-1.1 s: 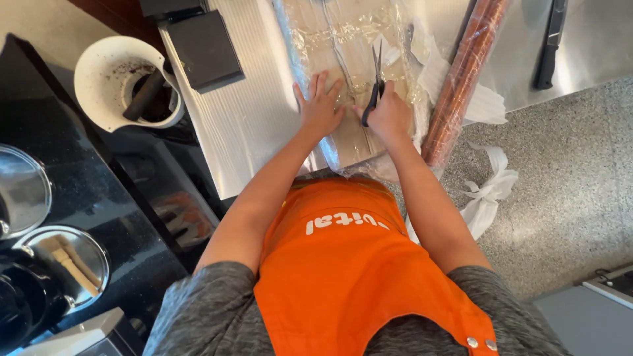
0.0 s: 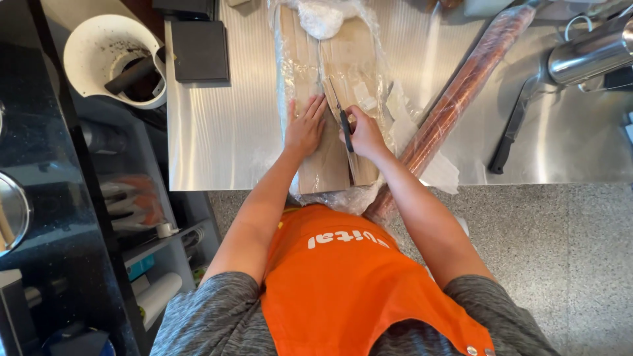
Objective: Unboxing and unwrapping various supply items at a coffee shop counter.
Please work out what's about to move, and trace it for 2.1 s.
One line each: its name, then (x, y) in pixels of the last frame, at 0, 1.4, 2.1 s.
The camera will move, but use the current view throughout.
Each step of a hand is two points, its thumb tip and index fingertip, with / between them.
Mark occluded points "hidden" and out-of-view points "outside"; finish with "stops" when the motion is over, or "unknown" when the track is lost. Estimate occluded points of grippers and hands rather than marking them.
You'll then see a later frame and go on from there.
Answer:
black-handled scissors: (342, 116) (279, 128) (277, 119)
plastic-wrapped cardboard package: (332, 97) (299, 102) (291, 116)
left hand: (325, 119)/(324, 95) (280, 62)/(287, 68) (271, 95)/(270, 93)
right hand: (342, 130)/(345, 115) (265, 142)/(290, 140) (263, 134)/(286, 132)

